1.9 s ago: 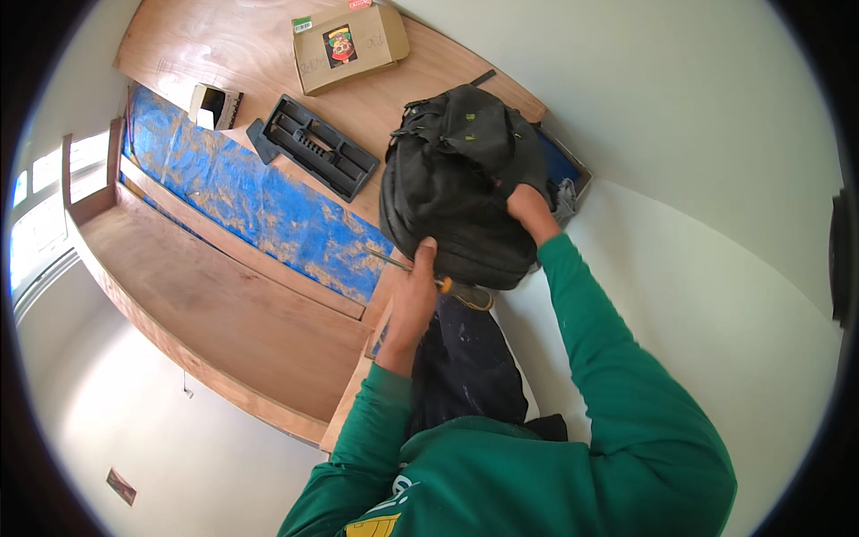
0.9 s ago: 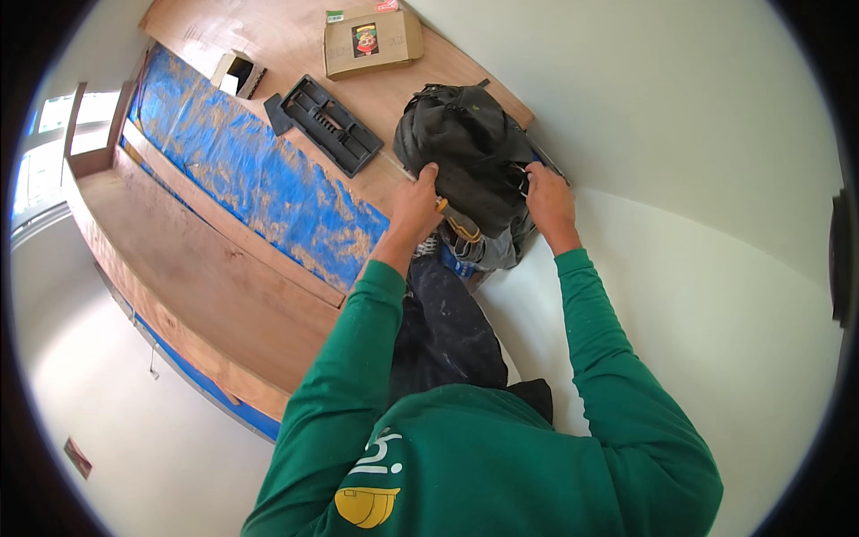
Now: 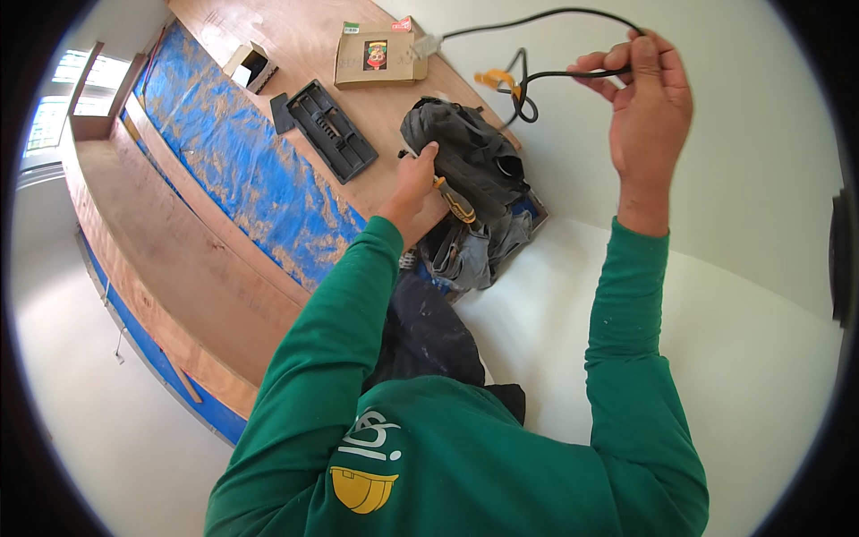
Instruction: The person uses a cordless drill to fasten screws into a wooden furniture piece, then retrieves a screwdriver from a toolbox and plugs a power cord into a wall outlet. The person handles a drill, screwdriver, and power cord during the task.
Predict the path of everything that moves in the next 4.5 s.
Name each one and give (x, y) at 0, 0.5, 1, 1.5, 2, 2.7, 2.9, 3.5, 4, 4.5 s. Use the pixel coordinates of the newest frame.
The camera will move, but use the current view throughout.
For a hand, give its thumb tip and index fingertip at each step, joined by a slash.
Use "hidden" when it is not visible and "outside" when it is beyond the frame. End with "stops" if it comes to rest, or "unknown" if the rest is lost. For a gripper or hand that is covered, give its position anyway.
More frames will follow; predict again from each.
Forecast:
black backpack: (463, 154) (453, 157) (459, 150) (457, 162) (451, 196) (462, 197) (460, 197) (462, 197) (452, 192) (484, 158)
screwdriver with black and yellow handle: (442, 187) (419, 190) (429, 167) (436, 185) (428, 228) (420, 222) (419, 216) (417, 222) (409, 215) hidden
black charging cable with orange tag: (544, 75) (502, 309) (409, 210) (395, 149) stops
left hand: (433, 141)/(433, 159) (413, 146)/(411, 163) (427, 122)/(425, 144) (442, 141)/(433, 155) (439, 196)/(433, 206) (437, 197)/(434, 205) (438, 191)/(433, 194) (440, 198)/(436, 206) (431, 192)/(431, 199) (468, 132)/(462, 149)
right hand: (644, 41)/(623, 33) (482, 273)/(483, 279) (410, 225)/(412, 229) (489, 156)/(488, 156) (481, 151)/(482, 149) (487, 159)/(487, 154) (491, 160)/(492, 155) (499, 169)/(499, 162) (490, 158)/(491, 148) (521, 175)/(524, 159)

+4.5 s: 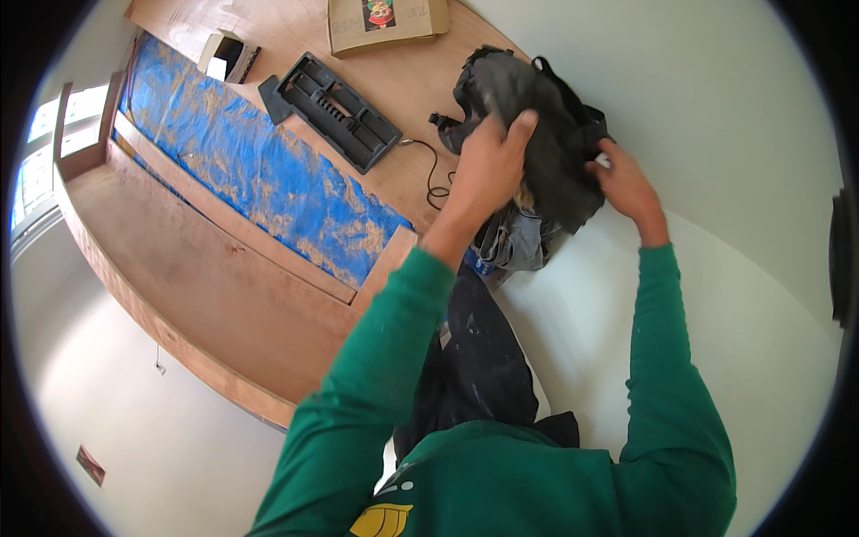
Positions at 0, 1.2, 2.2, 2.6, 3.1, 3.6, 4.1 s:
black backpack: (540, 134) (560, 99) stops
screwdriver with black and yellow handle: hidden (371, 431) (304, 529) (302, 528) (269, 501) stops
black charging cable with orange tag: (435, 185) (443, 191) (333, 455) (300, 455) (276, 503) (256, 508) (262, 489)
white USB power adapter: (603, 161) (453, 198) (370, 463) (327, 469) (286, 512) (272, 517) (266, 487)
left hand: (530, 118)/(519, 137) (310, 390)/(342, 425) (272, 530)/(282, 526) (269, 526)/(279, 522) (273, 514)/(267, 495) (274, 515)/(269, 504) (248, 493)/(256, 494)
right hand: (591, 163)/(592, 139) (446, 169)/(447, 181) (333, 457)/(336, 446) (296, 463)/(301, 456) (272, 505)/(273, 500) (257, 510)/(260, 506) (263, 490)/(257, 479)

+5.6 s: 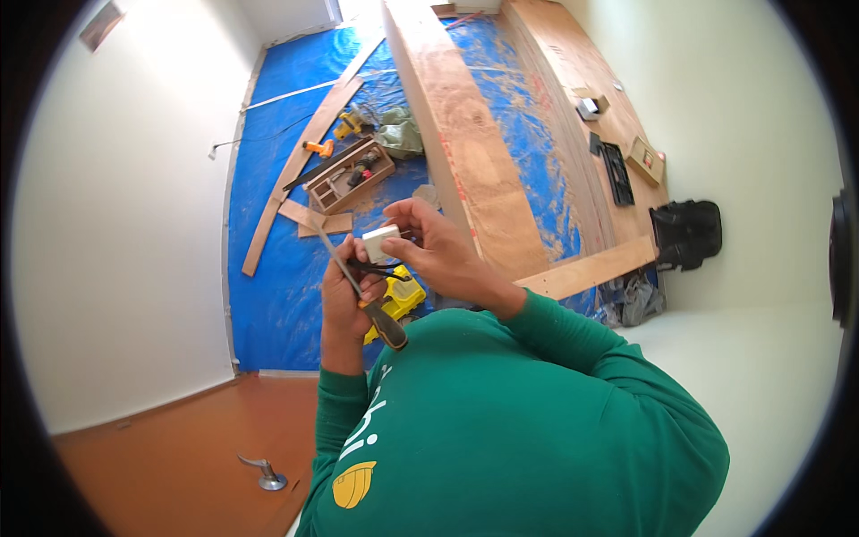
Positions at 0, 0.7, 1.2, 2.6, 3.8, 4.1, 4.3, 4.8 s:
screwdriver with black and yellow handle: (361, 298) (380, 281) (361, 262) (550, 120) (416, 27) (364, 33) (345, 26) (243, 42)
black charging cable with orange tag: (383, 270) (393, 249) (340, 244) (441, 209) (383, 63) (336, 71) (293, 99) (227, 87)
white USB power adapter: (380, 243) (373, 226) (324, 225) (365, 309) (273, 227) (249, 235) (227, 213) (149, 213)
left hand: (338, 235)/(356, 258) (351, 219)/(378, 231) (302, 220)/(326, 228) (348, 280)/(368, 295) (258, 218)/(269, 214) (235, 229)/(243, 225) (216, 208)/(221, 206) (145, 205)/(147, 204)
right hand: (387, 246)/(385, 223) (389, 229)/(390, 208) (377, 297)/(372, 280) (530, 103)/(526, 104) (390, 22)/(390, 29) (340, 33)/(342, 39) (324, 26)/(327, 31) (232, 42)/(236, 48)

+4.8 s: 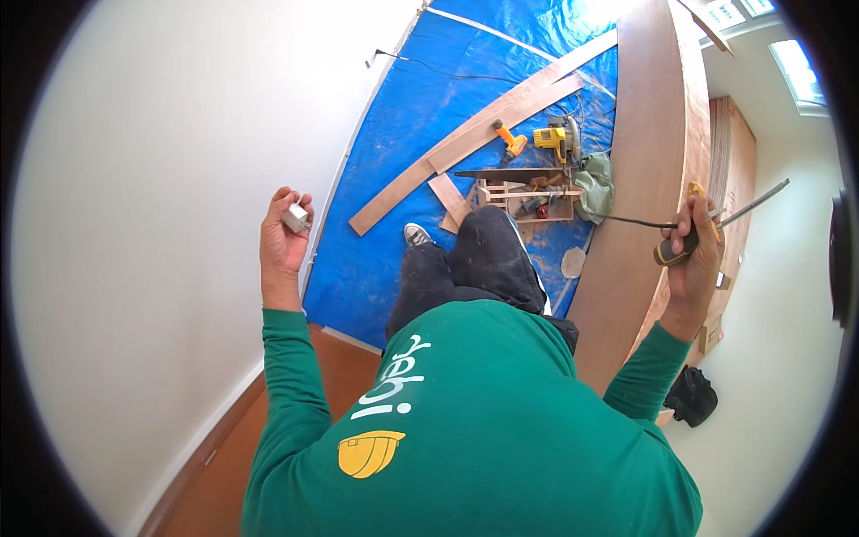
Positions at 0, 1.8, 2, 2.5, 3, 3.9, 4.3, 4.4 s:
screwdriver with black and yellow handle: (709, 228) (506, 87) (505, 77) (474, 65) (498, 90) (471, 100) stops
black charging cable with orange tag: (624, 220) (475, 113) (502, 98) (491, 73) (445, 70) (458, 95) stops
white USB power adapter: (295, 217) (475, 90) (493, 91) (454, 67) (410, 45) (432, 105) (437, 121) (437, 121)
orange cordless drill: (511, 142) (511, 142) (511, 142) (511, 142) (511, 142) (508, 137) (507, 130) (510, 123)
left hand: (285, 195)/(288, 191) (481, 89)/(481, 94) (506, 87)/(508, 92) (491, 53)/(492, 58) (403, 23)/(413, 27) (460, 114)/(455, 104) (497, 126)/(497, 118) (498, 122)/(499, 114)
right hand: (704, 200)/(691, 199) (500, 103)/(501, 108) (510, 94)/(511, 97) (508, 70)/(506, 72) (517, 100)/(523, 110) (504, 145)/(512, 136) (504, 139)/(510, 133) (508, 132)/(513, 125)

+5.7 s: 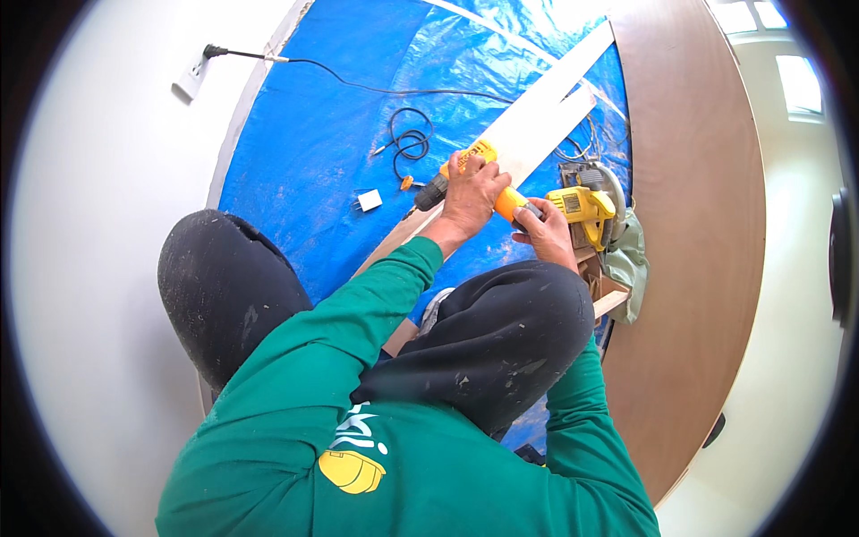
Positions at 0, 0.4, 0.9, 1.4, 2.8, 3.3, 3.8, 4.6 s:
black charging cable with orange tag: (409, 141) (409, 141) (409, 141) (409, 141) (399, 153) (451, 165) (502, 179) (506, 187)
white USB power adapter: (368, 200) (368, 200) (368, 200) (368, 200) (359, 183) (382, 181) (358, 158) (361, 128)
orange cordless drill: (472, 175) (471, 183) (456, 183) (432, 182) (413, 168) stops
black drill battery pack: (530, 215) (521, 230) (528, 253) (480, 216) (498, 243) stops
left hand: (496, 189)/(505, 182) (494, 202)/(502, 196) (465, 195)/(478, 181) (438, 174)/(427, 154) (356, 176)/(365, 174) (406, 196)/(388, 176) (372, 169)/(360, 154) (366, 122)/(371, 115)
right hand: (516, 209)/(519, 205) (509, 226)/(509, 237) (534, 263)/(529, 273) (479, 222)/(477, 222) (397, 114)/(402, 115) unknown

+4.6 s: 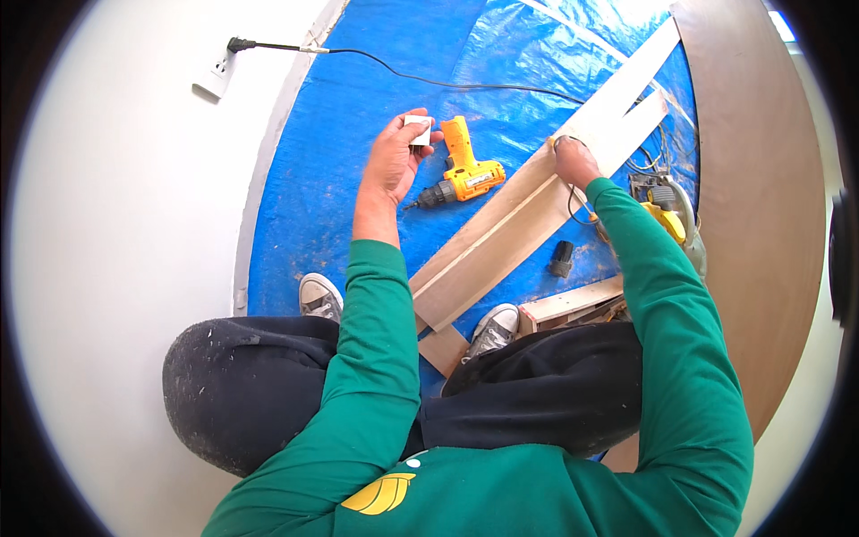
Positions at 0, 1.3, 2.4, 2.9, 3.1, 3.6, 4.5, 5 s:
black charging cable with orange tag: (574, 199) (551, 114) (545, 131) (517, 176) (525, 157) (512, 149) (513, 151) (500, 148)
white USB power adapter: (417, 130) (491, 90) (505, 97) (428, 126) (372, 143) (359, 166) stops
left hand: (423, 121)/(429, 112) (514, 110)/(513, 72) (521, 114)/(507, 78) (447, 134)/(430, 115) (386, 145)/(365, 135) (479, 168)/(470, 157) (549, 267)/(545, 247) (548, 266)/(543, 246)
right hand: (562, 158)/(560, 154) (556, 71)/(547, 77) (545, 77)/(562, 98) (543, 97)/(567, 106) (608, 99)/(606, 110) (556, 257)/(566, 269) (580, 248)/(583, 248) (574, 249)/(577, 248)

